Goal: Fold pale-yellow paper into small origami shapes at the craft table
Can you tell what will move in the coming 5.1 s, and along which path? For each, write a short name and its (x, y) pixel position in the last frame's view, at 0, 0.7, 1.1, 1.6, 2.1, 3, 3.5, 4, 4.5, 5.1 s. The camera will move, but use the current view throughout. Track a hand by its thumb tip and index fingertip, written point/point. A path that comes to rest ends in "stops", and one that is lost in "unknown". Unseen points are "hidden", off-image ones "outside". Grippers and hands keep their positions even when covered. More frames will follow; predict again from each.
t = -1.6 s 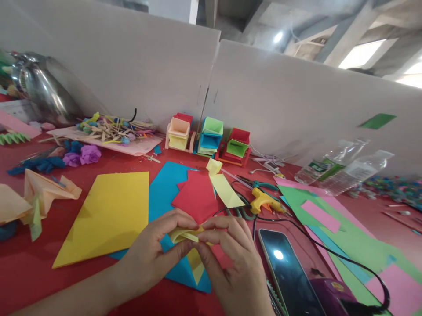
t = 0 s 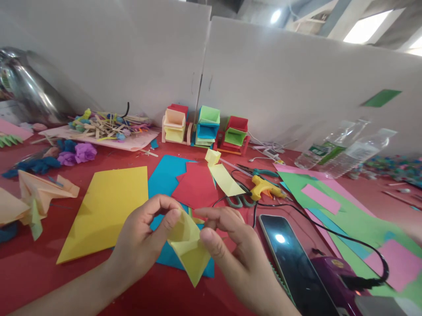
folded pale-yellow origami paper: (190, 246) (184, 232) (187, 239) (192, 236) (187, 240) (185, 239) (185, 237) (186, 236) (194, 226) (196, 218)
left hand: (180, 209)/(179, 217) (176, 213)/(179, 217) (181, 218)/(182, 224) (194, 256)/(198, 218) (186, 226)/(175, 238) (183, 216)/(180, 235) (182, 213)/(180, 232) (181, 210)/(178, 231) (177, 211)/(178, 218) (175, 202)/(175, 204)
right hand: (200, 231)/(194, 217) (197, 232)/(193, 218) (199, 229)/(197, 231) (206, 226)/(209, 236) (199, 228)/(206, 239) (200, 232)/(197, 237) (200, 232)/(200, 237) (204, 228)/(208, 238) (209, 218)/(214, 229) (210, 212)/(215, 220)

